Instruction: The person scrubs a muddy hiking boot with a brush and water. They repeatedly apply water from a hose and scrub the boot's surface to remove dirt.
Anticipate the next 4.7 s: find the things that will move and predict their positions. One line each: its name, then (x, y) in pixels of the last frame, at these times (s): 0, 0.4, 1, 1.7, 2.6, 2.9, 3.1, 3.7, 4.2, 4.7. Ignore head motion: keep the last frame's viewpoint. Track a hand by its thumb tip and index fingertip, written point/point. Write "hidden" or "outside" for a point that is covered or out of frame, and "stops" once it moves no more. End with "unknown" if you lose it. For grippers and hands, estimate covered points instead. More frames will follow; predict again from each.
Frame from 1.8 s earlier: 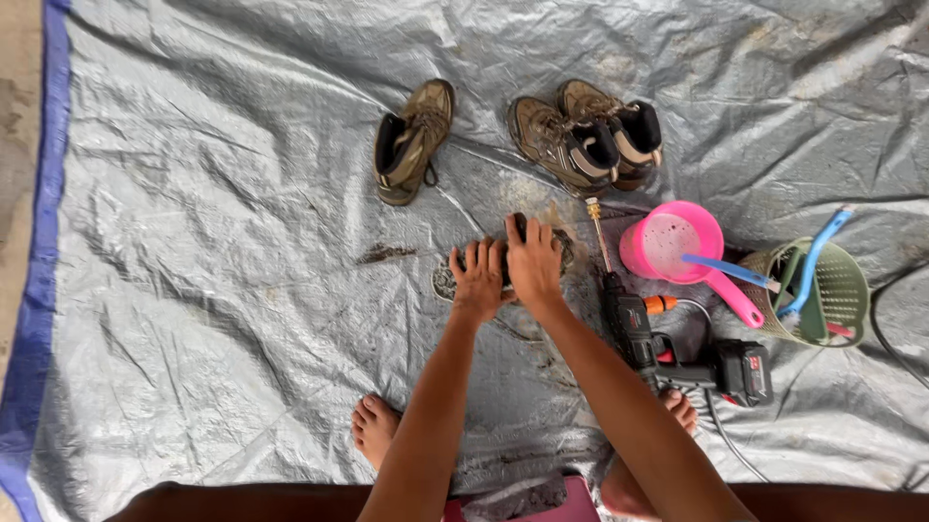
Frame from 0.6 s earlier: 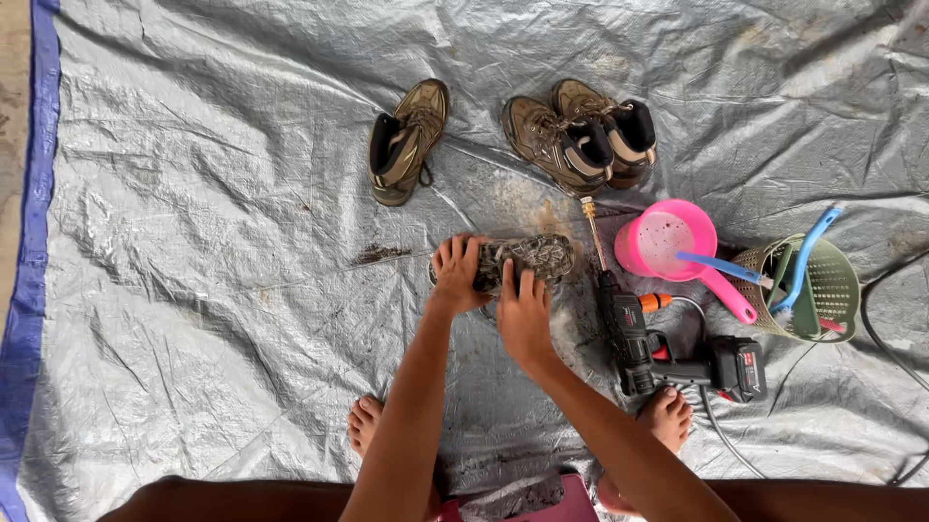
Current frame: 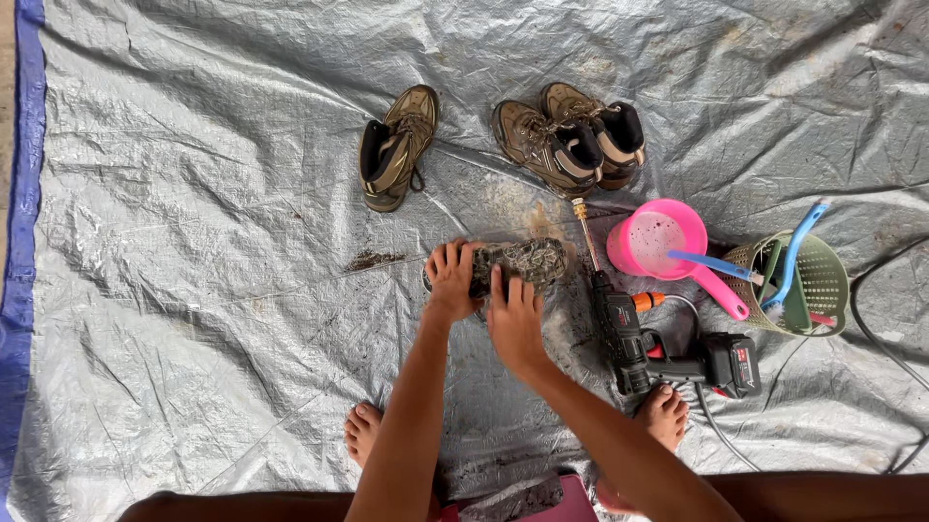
dark scrub brush: (501, 281) (496, 236) (492, 235) (493, 251) (492, 236) (503, 261) (490, 237) (492, 237) (520, 229) (529, 235)
right hand: (494, 299)/(493, 270) (489, 253)/(491, 226) (486, 256)/(488, 223) (485, 274)/(491, 240) (487, 258)/(490, 224) (504, 277)/(494, 248) (491, 257)/(485, 226) (490, 251)/(490, 227) (519, 242)/(519, 216) (522, 256)/(524, 223)

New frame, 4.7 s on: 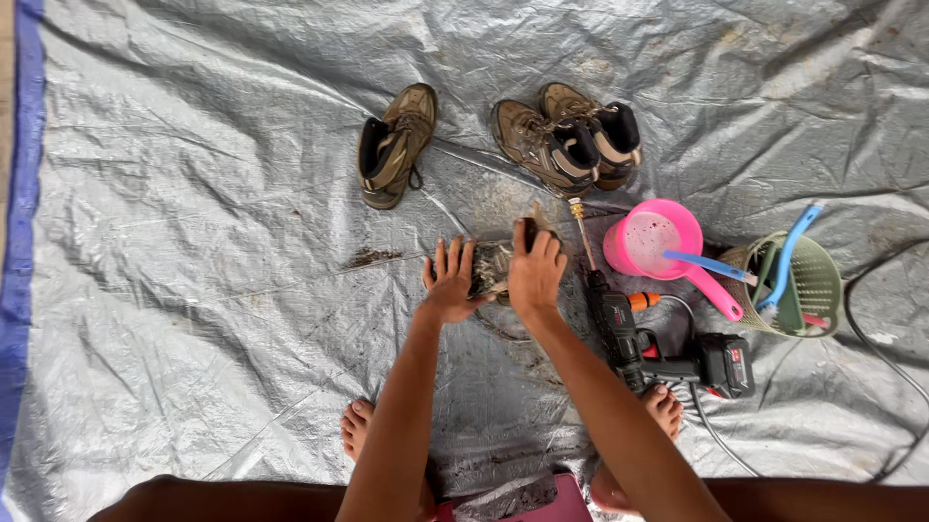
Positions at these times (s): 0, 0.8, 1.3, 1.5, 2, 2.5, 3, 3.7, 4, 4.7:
dark scrub brush: (527, 233) (515, 243) (521, 242) (544, 231) (541, 232) (541, 232) (538, 233) (494, 249) (555, 231) (484, 253)
right hand: (520, 255)/(522, 222) (505, 267)/(507, 231) (511, 262)/(512, 231) (529, 246)/(539, 217) (525, 250)/(537, 217) (527, 249)/(535, 218) (525, 250)/(533, 219) (486, 273)/(488, 239) (542, 249)/(553, 219) (474, 277)/(476, 244)

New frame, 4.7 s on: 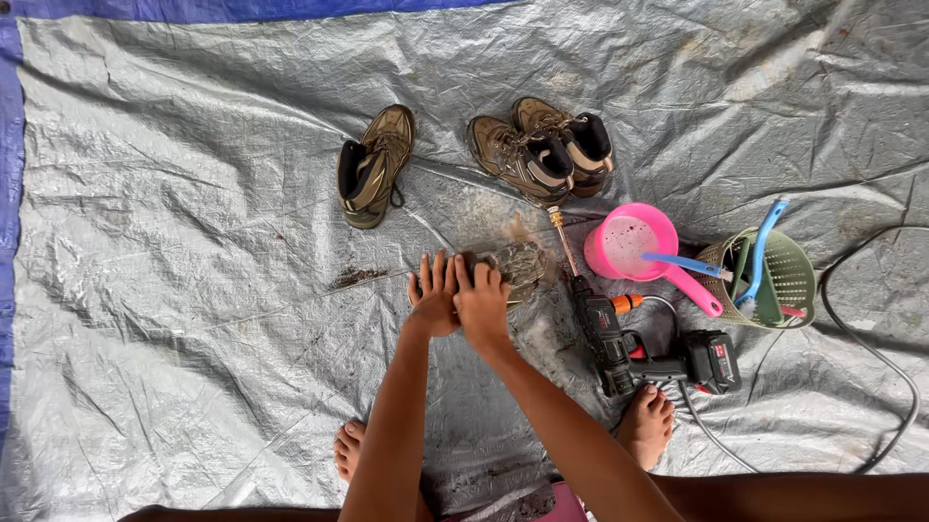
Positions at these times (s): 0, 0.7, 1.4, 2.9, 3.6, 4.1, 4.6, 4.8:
dark scrub brush: (467, 267) (494, 259) (541, 242) (530, 241) (489, 255) (525, 240) (529, 242) (473, 264)
right hand: (460, 291)/(459, 259) (487, 276)/(484, 247) (528, 256)/(538, 228) (521, 255)/(529, 225) (482, 267)/(485, 241) (514, 249)/(522, 229) (517, 254)/(526, 231) (471, 275)/(466, 250)

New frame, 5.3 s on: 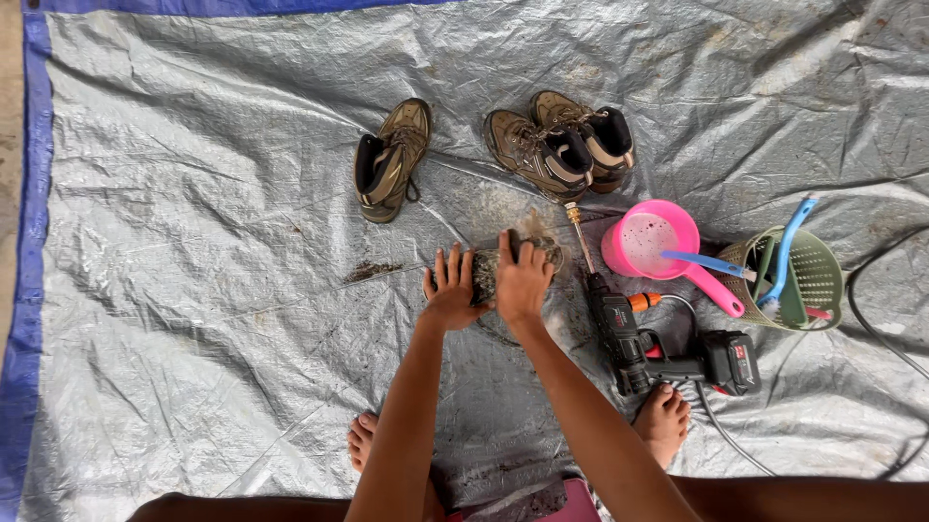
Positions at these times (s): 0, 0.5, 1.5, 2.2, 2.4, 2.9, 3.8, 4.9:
dark scrub brush: (511, 245) (493, 254) (500, 248) (503, 238) (505, 274) (521, 263) (525, 228) (537, 228)
left hand: (499, 302)/(469, 249) (489, 304)/(470, 249) (500, 295)/(475, 250) (495, 306)/(478, 251) (493, 307)/(479, 251) (502, 305)/(480, 250) (505, 299)/(481, 249) (515, 292)/(495, 254)
right hand: (503, 259)/(503, 233) (487, 266)/(485, 244) (494, 266)/(491, 235) (495, 256)/(496, 228) (506, 288)/(498, 264) (521, 277)/(514, 251) (519, 245)/(519, 218) (523, 249)/(531, 217)

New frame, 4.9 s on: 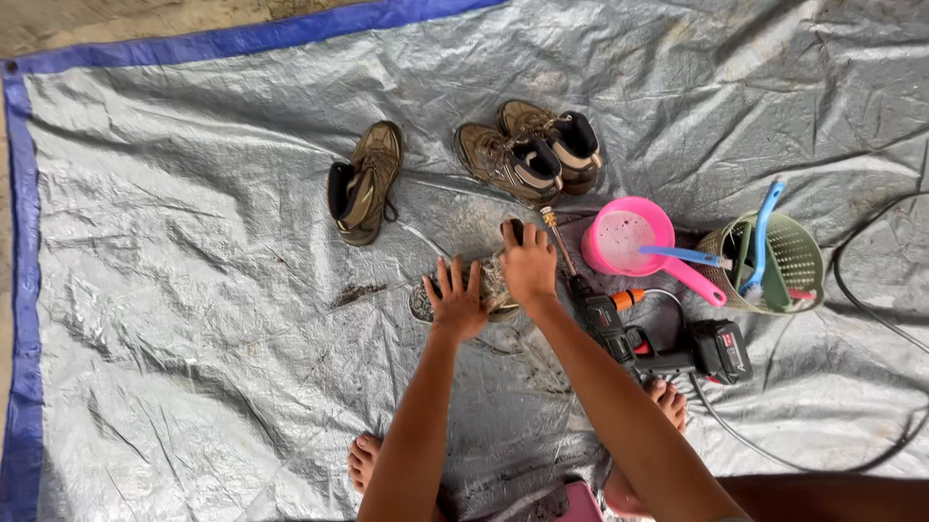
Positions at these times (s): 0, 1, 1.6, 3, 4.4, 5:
dark scrub brush: (514, 233) (525, 230) (522, 231) (498, 274) (518, 260) (534, 258)
right hand: (502, 255)/(506, 223) (514, 240)/(514, 217) (511, 237)/(511, 217) (492, 287)/(493, 263) (508, 277)/(509, 246) (524, 274)/(525, 244)

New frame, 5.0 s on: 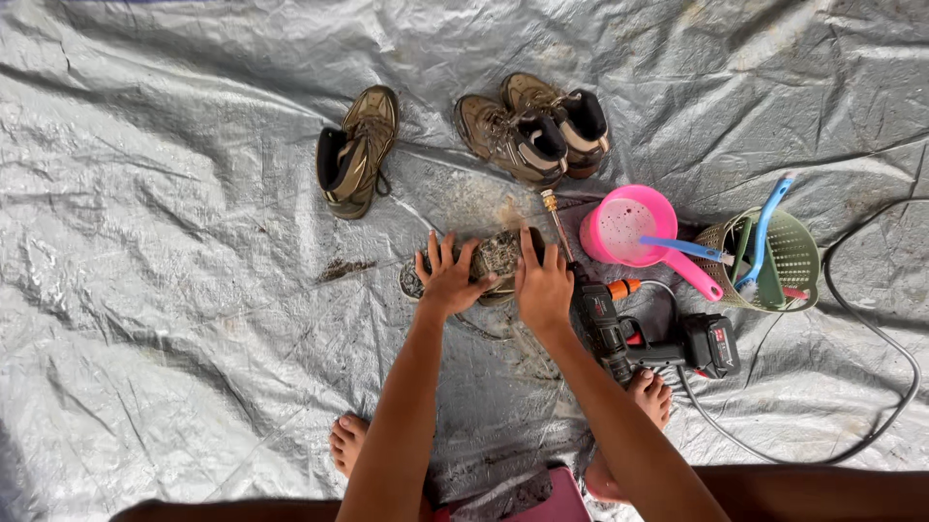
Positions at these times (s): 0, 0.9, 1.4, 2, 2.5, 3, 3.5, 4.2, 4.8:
dark scrub brush: (533, 244) (500, 228) (492, 242) (488, 247) (496, 251) (488, 260) (492, 267) (539, 246) (520, 252)
left hand: (497, 273)/(479, 239) (498, 278)/(479, 238) (496, 280)/(472, 241) (494, 284)/(463, 243) stops
right hand: (521, 260)/(524, 228) (501, 244)/(491, 214) (493, 252)/(473, 229) (487, 273)/(465, 246) (497, 264)/(479, 249) (495, 261)/(477, 244) (498, 281)/(477, 264) (544, 260)/(524, 238) (517, 265)/(500, 243)

